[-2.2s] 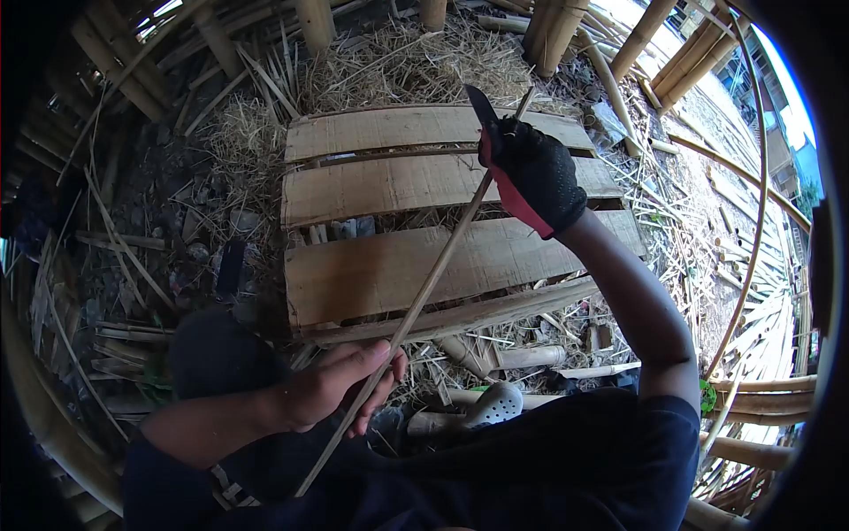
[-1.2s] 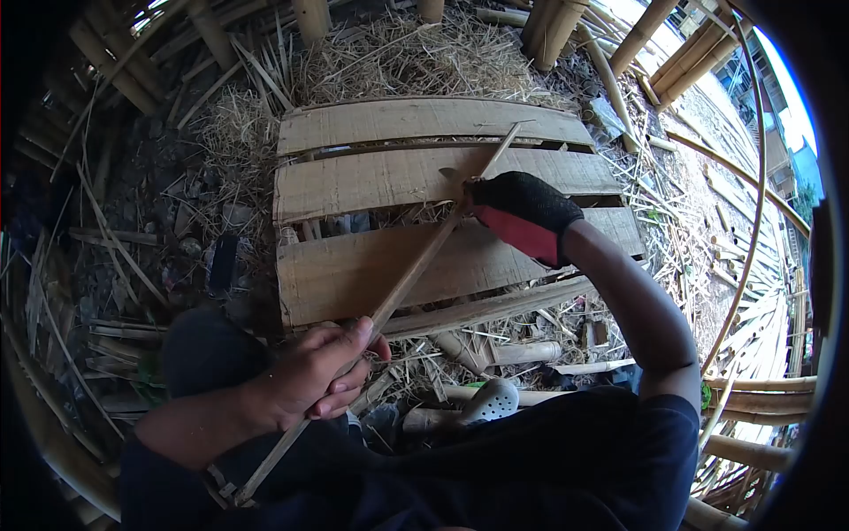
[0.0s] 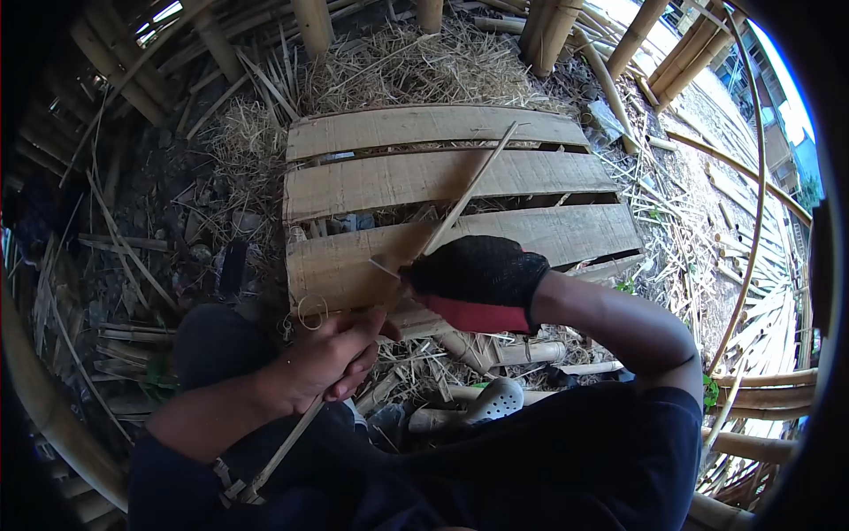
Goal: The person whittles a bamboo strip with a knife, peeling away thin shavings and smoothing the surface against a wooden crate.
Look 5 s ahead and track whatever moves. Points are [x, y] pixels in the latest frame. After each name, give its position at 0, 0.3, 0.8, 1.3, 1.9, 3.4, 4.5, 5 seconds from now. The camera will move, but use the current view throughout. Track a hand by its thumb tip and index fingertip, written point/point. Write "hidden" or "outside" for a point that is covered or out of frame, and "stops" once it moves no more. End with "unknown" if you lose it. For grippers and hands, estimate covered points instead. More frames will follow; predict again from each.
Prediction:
long flat bamboo strip: [393, 303] [381, 298] [383, 301] [381, 293] [369, 280] [368, 277] [398, 266] [376, 271]
small knife: [405, 280] [443, 203] [409, 303] [396, 304] [388, 279] [417, 241] [470, 189] [432, 249]
left hand: [379, 311]/[395, 344] [372, 306]/[393, 337] [394, 329]/[387, 344] [387, 335]/[380, 345] [375, 316]/[376, 321] [373, 313]/[367, 330] [393, 319]/[388, 330] [363, 283]/[374, 322]
right hand: [427, 290]/[419, 284] [460, 235]/[447, 232] [430, 310]/[426, 303] [410, 319]/[412, 308] [400, 288]/[406, 280] [423, 243]/[433, 240] [484, 208]/[482, 188] [439, 223]/[436, 194]

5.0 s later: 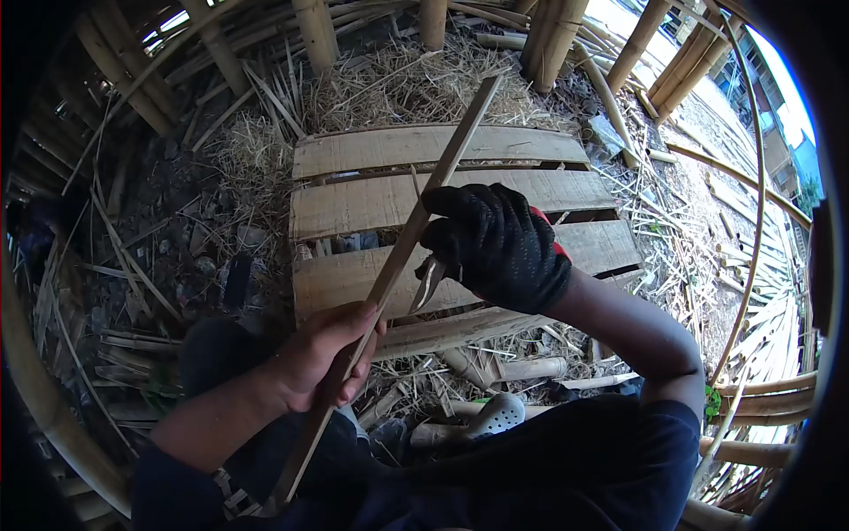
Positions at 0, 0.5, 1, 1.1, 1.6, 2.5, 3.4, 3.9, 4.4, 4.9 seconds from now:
long flat bamboo strip: [381, 291] [384, 294] [366, 300] [363, 299] [365, 281] [373, 326] [378, 329] [375, 330] [363, 314] [381, 298]
small knife: [435, 269] [423, 256] [410, 235] [407, 228] [506, 153] [441, 220] [427, 272] [429, 253] [424, 217] [490, 163]
left hand: [368, 302]/[379, 340] [368, 306]/[380, 346] [355, 296]/[366, 337] [353, 291]/[364, 333] [348, 291]/[359, 337] [358, 329]/[364, 370] [363, 331]/[367, 371] [364, 318]/[373, 355] [354, 301]/[367, 336] [359, 308]/[371, 346]
right hand: [442, 244]/[439, 217] [448, 264]/[445, 255] [430, 231]/[444, 234] [426, 230]/[442, 233] [514, 171]/[516, 173] [458, 226]/[462, 226] [446, 280]/[435, 272] [447, 253]/[445, 246] [460, 209]/[461, 209] [494, 178]/[494, 171]

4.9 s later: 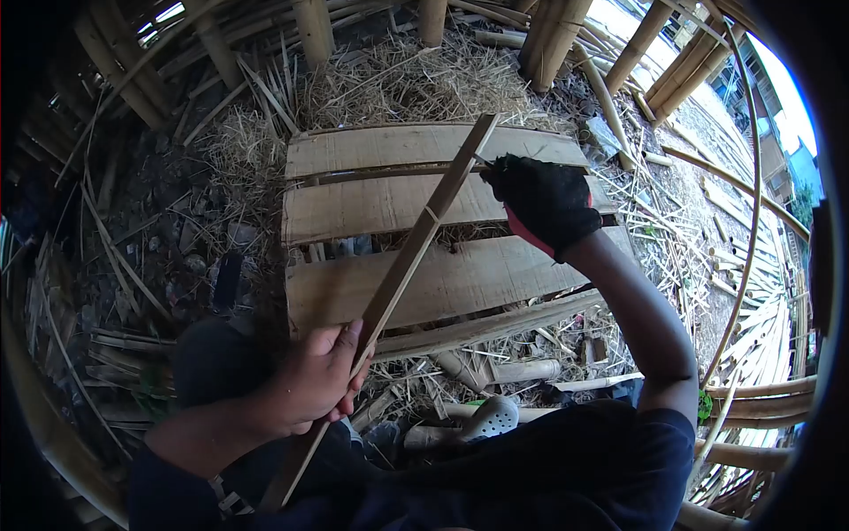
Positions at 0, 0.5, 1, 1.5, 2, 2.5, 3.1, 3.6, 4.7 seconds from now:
long flat bamboo strip: [379, 309] [380, 313] [381, 320] [374, 314] [382, 321] [367, 310] [371, 310] [379, 334] [377, 338]
small knife: [494, 167] [434, 199] [447, 185] [472, 198] [460, 207] [499, 188] [494, 183] [447, 241] [437, 253]
left hand: [357, 320]/[369, 359] [358, 327]/[368, 363] [359, 334]/[366, 371] [354, 326]/[365, 363] [362, 334]/[367, 375] [348, 320]/[360, 359] [354, 318]/[362, 357] [362, 337]/[368, 377] [361, 343]/[367, 382]
right hand: [498, 183]/[497, 176] [420, 226]/[422, 224] [441, 210]/[436, 216] [435, 238]/[443, 207] [439, 228]/[441, 227] [491, 197]/[504, 213] [495, 198]/[494, 211] [468, 252]/[463, 244] [453, 256]/[459, 247]

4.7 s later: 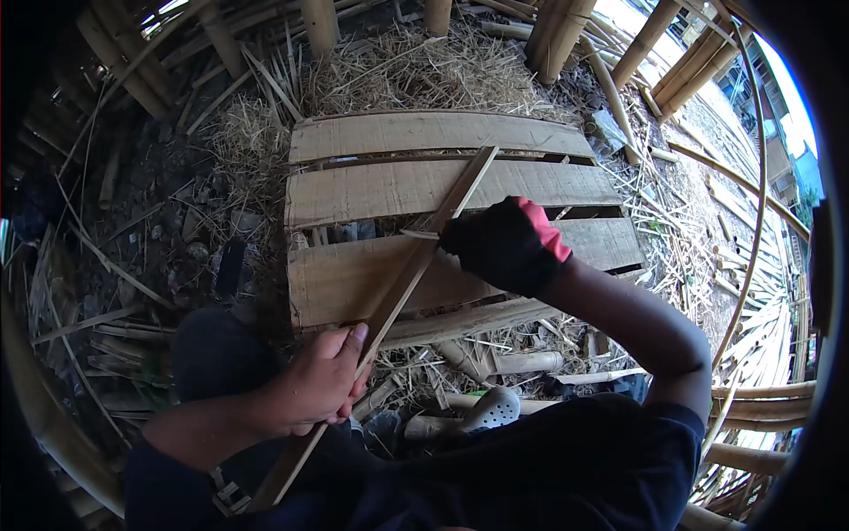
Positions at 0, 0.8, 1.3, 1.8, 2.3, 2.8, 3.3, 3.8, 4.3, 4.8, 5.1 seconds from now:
long flat bamboo strip: [379, 323] [367, 314] [378, 301] [394, 318] [392, 331] [374, 329] [364, 318] [361, 327] [371, 322] [363, 329] [395, 351]
small knife: [442, 238] [428, 218] [501, 150] [436, 245] [440, 273] [411, 309] [401, 279] [460, 155] [498, 174] [436, 216] [531, 127]
left hand: [363, 328]/[368, 367] [356, 303]/[369, 342] [354, 316]/[362, 355] [374, 310]/[385, 365] [392, 329]/[388, 365] [371, 326]/[378, 360] [358, 309]/[369, 343] [361, 299]/[374, 339] [367, 306]/[378, 342] [362, 313]/[369, 350] [386, 352]/[393, 390]
right hand: [458, 241]/[464, 233] [448, 217]/[450, 215] [506, 170]/[517, 166] [427, 257]/[442, 235] [461, 269]/[473, 261] [437, 303]/[446, 297] [410, 284]/[435, 280] [478, 168]/[475, 163] [508, 197]/[503, 184] [446, 223]/[457, 221] [532, 130]/[536, 139]

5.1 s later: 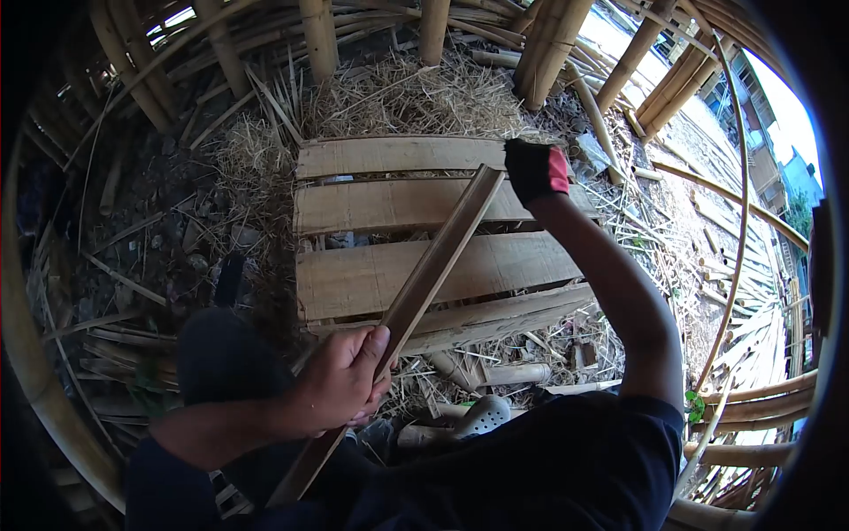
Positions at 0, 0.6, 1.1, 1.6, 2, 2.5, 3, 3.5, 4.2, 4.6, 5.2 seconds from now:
long flat bamboo strip: [394, 331] [378, 310] [362, 320] [361, 314] [367, 310] [362, 336] [363, 329] [370, 346] [368, 344] [373, 347] [380, 350]
small knife: [512, 149] [414, 248] [404, 248] [516, 150] [418, 242] [425, 227] [483, 172] [456, 208] [443, 226] [436, 247] [414, 313]
left hand: [387, 330]/[392, 368] [373, 288]/[384, 332] [365, 290]/[368, 335] [362, 290]/[363, 338] [368, 285]/[369, 331] [371, 304]/[368, 347] [371, 300]/[367, 345] [382, 318]/[375, 362] [378, 315]/[377, 361] unknown
right hand: [513, 151]/[517, 159] [435, 258]/[432, 250] [418, 256]/[416, 250] [522, 171]/[519, 178] [444, 256]/[435, 245] [441, 240]/[437, 234] [490, 192]/[495, 192] [449, 212]/[455, 228] [444, 245]/[444, 254] [438, 256]/[433, 257] [418, 322]/[425, 317]

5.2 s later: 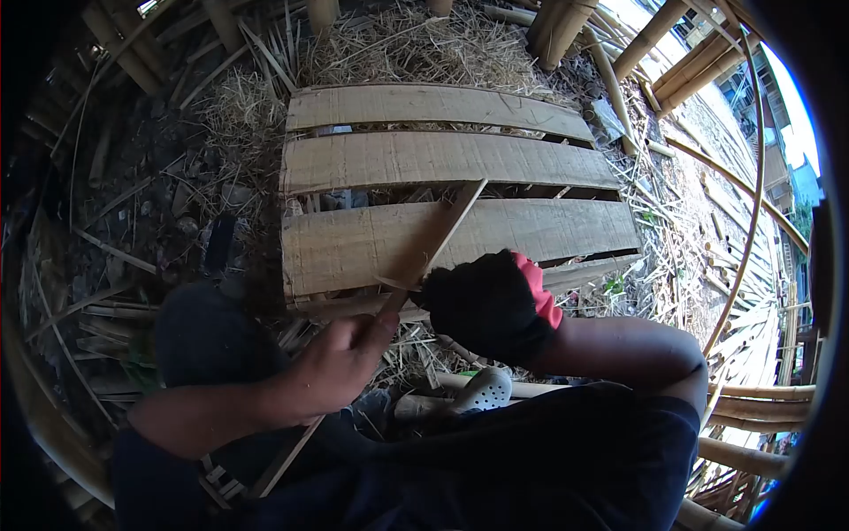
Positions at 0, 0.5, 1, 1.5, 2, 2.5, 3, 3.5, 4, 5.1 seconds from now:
long flat bamboo strip: [378, 333] [372, 336] [371, 336] [363, 331] [378, 327] [370, 319] [365, 312] [369, 298] [369, 294] [359, 285]
small knife: [419, 291] [422, 286] [422, 284] [517, 193] [421, 271] [421, 263] [426, 221] [520, 143] [519, 131] [422, 201]
left hand: [392, 320]/[379, 362] [391, 315]/[380, 361] [387, 310]/[375, 354] [380, 307]/[371, 350] [396, 311]/[387, 349] [389, 312]/[388, 324] [386, 304]/[376, 336] [380, 295]/[365, 337] [375, 286]/[369, 328] [373, 299]/[362, 310]
right hand: [424, 302]/[432, 295] [432, 295]/[440, 293] [439, 295]/[441, 291] [525, 211]/[526, 209] [437, 284]/[441, 274] [428, 272]/[441, 267] [445, 219]/[453, 214] [530, 163]/[523, 159] [518, 156]/[506, 152] [440, 203]/[447, 203]

